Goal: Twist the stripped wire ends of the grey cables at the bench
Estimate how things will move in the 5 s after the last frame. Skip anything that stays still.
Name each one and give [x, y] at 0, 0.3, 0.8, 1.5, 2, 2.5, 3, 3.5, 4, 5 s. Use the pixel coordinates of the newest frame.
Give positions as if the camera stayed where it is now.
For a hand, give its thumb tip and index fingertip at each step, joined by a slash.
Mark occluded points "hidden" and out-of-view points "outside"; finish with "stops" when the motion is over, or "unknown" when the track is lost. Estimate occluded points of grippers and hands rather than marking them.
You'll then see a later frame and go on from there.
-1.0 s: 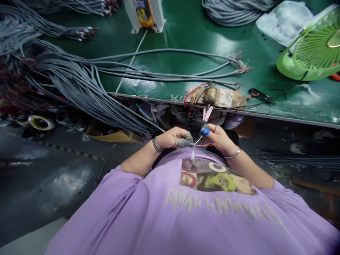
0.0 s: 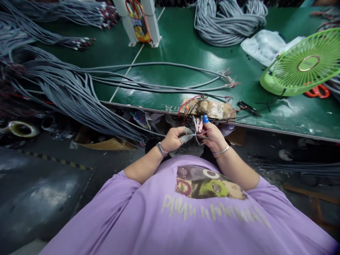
grey cable with stripped wire ends: [160, 135] [161, 135] [162, 136] [160, 141] [151, 146] [151, 146] [152, 145] [146, 147] [149, 148] [157, 128]
left hand: [195, 138]/[193, 136] [194, 137]/[192, 135] [197, 141]/[195, 139] [190, 156]/[189, 153] [182, 143]/[178, 141] [185, 148]/[182, 148] [188, 144]/[184, 148] [179, 134]/[178, 137] [183, 142]/[179, 143] [190, 141]/[189, 140]
right hand: [205, 112]/[202, 126] [205, 112]/[203, 127] [205, 113]/[202, 127] [206, 117]/[203, 130] [199, 145]/[190, 135] [186, 144]/[185, 144] [192, 140]/[192, 142] [198, 140]/[196, 142] [184, 138]/[183, 137] [212, 122]/[207, 133]

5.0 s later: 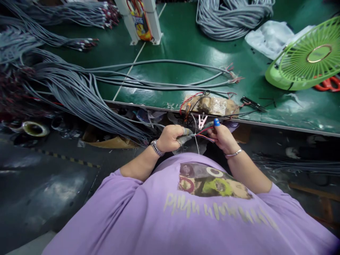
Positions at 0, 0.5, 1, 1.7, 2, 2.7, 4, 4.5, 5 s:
grey cable with stripped wire ends: [159, 125] [162, 124] [165, 125] [161, 132] [160, 133] [164, 127] [147, 148] [153, 148] [141, 109]
left hand: [191, 138]/[191, 137] [194, 134]/[193, 132] [196, 137]/[193, 137] [189, 152]/[189, 149] [187, 149]/[189, 146] [196, 135]/[194, 132] [174, 136]/[174, 138] [178, 140]/[181, 138] [171, 118]/[173, 111]
right hand: [214, 119]/[209, 130] [208, 110]/[202, 123] [206, 111]/[200, 122] [208, 114]/[204, 126] [208, 111]/[200, 124] [206, 107]/[199, 121] [192, 134]/[193, 135] [187, 130]/[193, 134] [199, 128]/[197, 129]

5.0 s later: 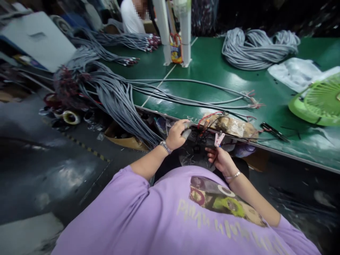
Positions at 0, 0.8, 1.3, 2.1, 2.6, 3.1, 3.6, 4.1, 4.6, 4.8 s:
grey cable with stripped wire ends: [210, 104] [187, 93] [167, 143] [168, 149] [169, 143] [167, 154] [168, 154] [169, 150] [173, 147] [171, 150]
left hand: [188, 130]/[191, 124] [188, 95]/[185, 93] [195, 156]/[190, 159] [198, 157]/[193, 158] [188, 146]/[187, 152] [200, 154]/[194, 154] [200, 155]/[194, 154] [200, 148]/[193, 147] [203, 153]/[197, 151] [201, 149]/[195, 148]
right hand: [213, 144]/[211, 145] [206, 150]/[206, 154] [201, 154]/[202, 155] [201, 151]/[202, 151] [200, 145]/[203, 150] [197, 151]/[201, 149] [199, 148]/[205, 150] [201, 150]/[207, 149] [205, 150]/[206, 146] [208, 148]/[210, 149]

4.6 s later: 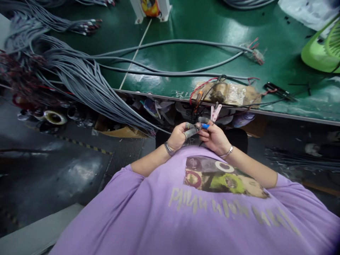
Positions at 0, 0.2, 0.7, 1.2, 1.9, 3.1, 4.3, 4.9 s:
grey cable with stripped wire ends: [164, 131] [163, 134] [162, 137] [161, 129] [151, 127] [160, 128] [161, 137] [158, 135]
left hand: [199, 131]/[193, 130] [197, 128]/[190, 127] [191, 123]/[186, 125] [188, 121]/[182, 122] [171, 112]/[169, 117] [186, 129]/[184, 125] [192, 131]/[190, 129] [188, 136]/[188, 134]
right hand: [201, 127]/[202, 124] [204, 126]/[207, 126] [191, 127]/[196, 126] [191, 131]/[196, 131] [195, 133]/[198, 132] [200, 129]/[201, 128] [193, 134]/[195, 136] [200, 127]/[197, 134]

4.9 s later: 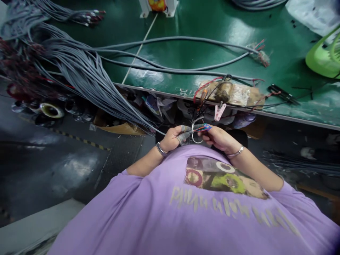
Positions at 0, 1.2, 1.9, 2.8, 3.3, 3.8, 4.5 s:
grey cable with stripped wire ends: [160, 132] [160, 132] [152, 124] [166, 124] [167, 119] [176, 117] [175, 118]
left hand: [190, 134]/[190, 133] [190, 139]/[190, 138] [169, 120]/[173, 127] [188, 145]/[189, 145] [204, 126]/[202, 123] [214, 123]/[212, 123] [210, 131]/[208, 131]
right hand: [203, 126]/[199, 133] [200, 139]/[194, 136] [202, 133]/[201, 134] [206, 130]/[207, 131] [230, 106]/[222, 121] [224, 98]/[217, 113] [230, 102]/[217, 117]

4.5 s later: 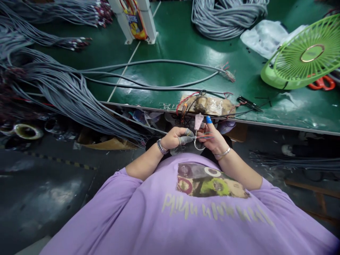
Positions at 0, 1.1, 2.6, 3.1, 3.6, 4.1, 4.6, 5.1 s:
grey cable with stripped wire ends: [161, 131] [160, 129] [152, 145] [145, 139] [159, 129] [161, 132] [162, 133] [156, 140]
left hand: [193, 140]/[193, 140] [195, 135]/[193, 135] [185, 149]/[182, 146] [176, 145]/[177, 145] [193, 133]/[193, 131] [195, 134]/[194, 133] [195, 140]/[194, 138] [187, 152]/[188, 148]
right hand: [207, 113]/[199, 126] [203, 109]/[195, 124] [185, 144]/[185, 145] [202, 136]/[203, 138] [201, 114]/[199, 126] [203, 110]/[195, 123] [209, 110]/[196, 124] [207, 113]/[197, 127]

